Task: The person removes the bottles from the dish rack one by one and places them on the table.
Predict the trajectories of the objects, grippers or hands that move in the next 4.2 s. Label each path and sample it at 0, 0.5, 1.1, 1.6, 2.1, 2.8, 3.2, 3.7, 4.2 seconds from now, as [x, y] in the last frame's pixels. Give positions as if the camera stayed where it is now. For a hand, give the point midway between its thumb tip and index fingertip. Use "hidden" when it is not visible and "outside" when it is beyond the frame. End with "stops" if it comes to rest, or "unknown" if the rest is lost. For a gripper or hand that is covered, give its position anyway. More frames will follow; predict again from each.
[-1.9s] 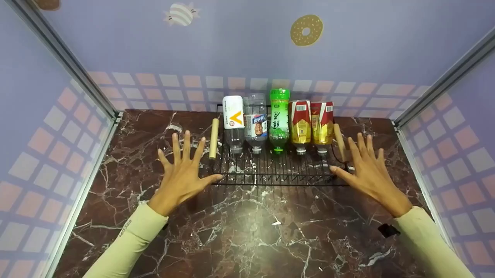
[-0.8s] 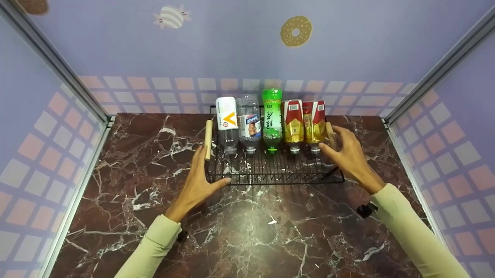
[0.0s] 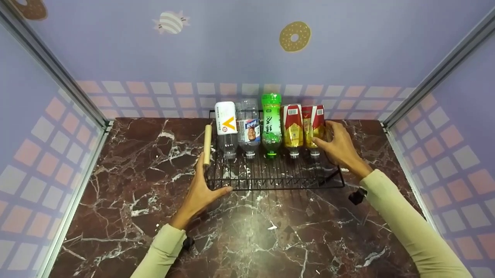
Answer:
plastic bottle with red and yellow label: [313, 129] [313, 129] [314, 129] [317, 121] [320, 124] [318, 137] [313, 145] [302, 153] [291, 163]
right hand: [317, 127] [313, 124] [313, 123] [318, 117] [321, 121] [319, 133] [314, 142] [304, 155] [293, 164]

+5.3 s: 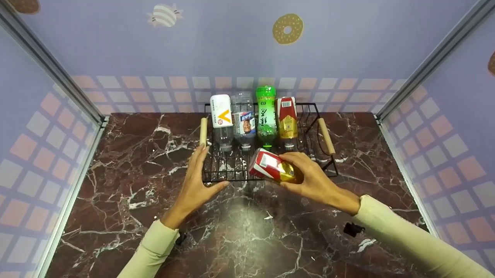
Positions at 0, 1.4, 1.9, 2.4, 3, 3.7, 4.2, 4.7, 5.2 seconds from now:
plastic bottle with red and yellow label: [277, 169] [270, 184] [267, 188] [267, 190] [267, 191] [262, 177] [250, 163] [229, 144] [208, 129]
left hand: [216, 162] [250, 183] [257, 184] [262, 188] [264, 190] [253, 178] [241, 166] [222, 149] [204, 135]
right hand: [278, 168] [269, 182] [266, 186] [264, 188] [264, 189] [272, 172] [278, 154] [282, 146] [285, 142]

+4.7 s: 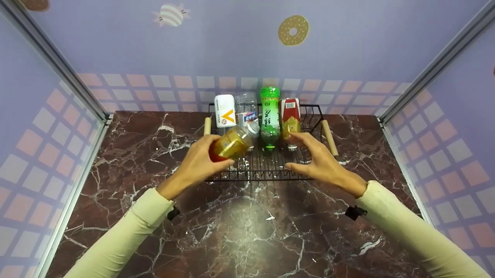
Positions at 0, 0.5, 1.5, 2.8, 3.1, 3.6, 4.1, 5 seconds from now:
plastic bottle with red and yellow label: [233, 144] [212, 128] [186, 122] stops
left hand: [225, 148] [208, 134] [187, 123] [185, 119] [184, 120] [182, 129] [182, 141] [213, 158]
right hand: [285, 147] [289, 143] [293, 136] [299, 133] [298, 132] [298, 131] [300, 129] [294, 122]

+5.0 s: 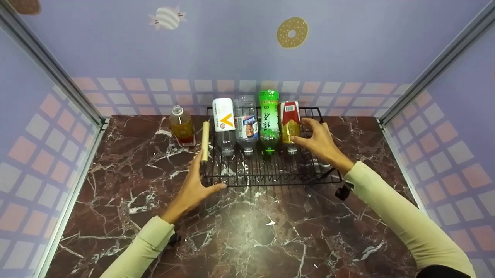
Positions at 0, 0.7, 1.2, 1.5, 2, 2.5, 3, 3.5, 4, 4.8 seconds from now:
plastic bottle with red and yellow label: [290, 126] [290, 126] [291, 126] [291, 125] [293, 123] [294, 122] [292, 129] [286, 137] [281, 147] [274, 157]
right hand: [293, 126] [290, 124] [289, 126] [289, 127] [291, 125] [294, 126] [294, 132] [291, 140] [286, 151] [281, 161]

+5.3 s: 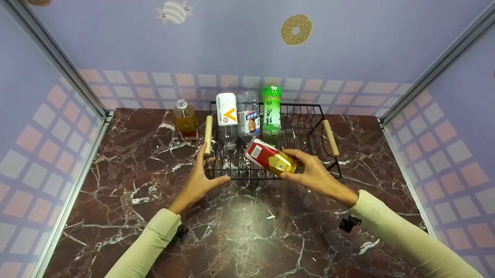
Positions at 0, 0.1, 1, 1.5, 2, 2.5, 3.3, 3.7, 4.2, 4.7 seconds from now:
plastic bottle with red and yellow label: [272, 158] [272, 159] [270, 166] [267, 173] [263, 181] [261, 188] [260, 192] [257, 192] [250, 190] [228, 179]
left hand: [215, 156] [215, 156] [214, 155] [217, 159] [239, 173] [249, 185] [257, 190] [257, 189] [246, 188] [225, 179]
right hand: [279, 161] [278, 162] [278, 167] [276, 172] [272, 177] [269, 184] [263, 188] [261, 189] [262, 183] [265, 174]

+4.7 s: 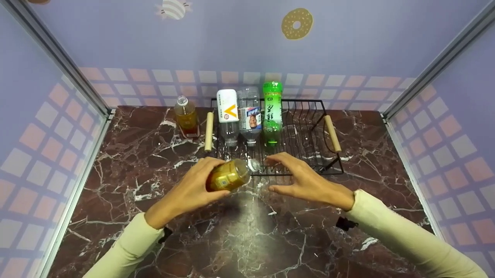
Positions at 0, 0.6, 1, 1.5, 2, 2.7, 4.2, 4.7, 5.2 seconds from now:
plastic bottle with red and yellow label: [229, 175] [202, 160] [183, 150] [164, 142] [159, 140] [153, 133] stops
left hand: [226, 176] [200, 161] [181, 150] [162, 140] [157, 138] [152, 130] [153, 142] [168, 143] [192, 146]
right hand: [266, 171] [270, 164] [272, 159] [274, 151] [279, 144] [281, 142] [290, 138] [289, 137] [289, 134]

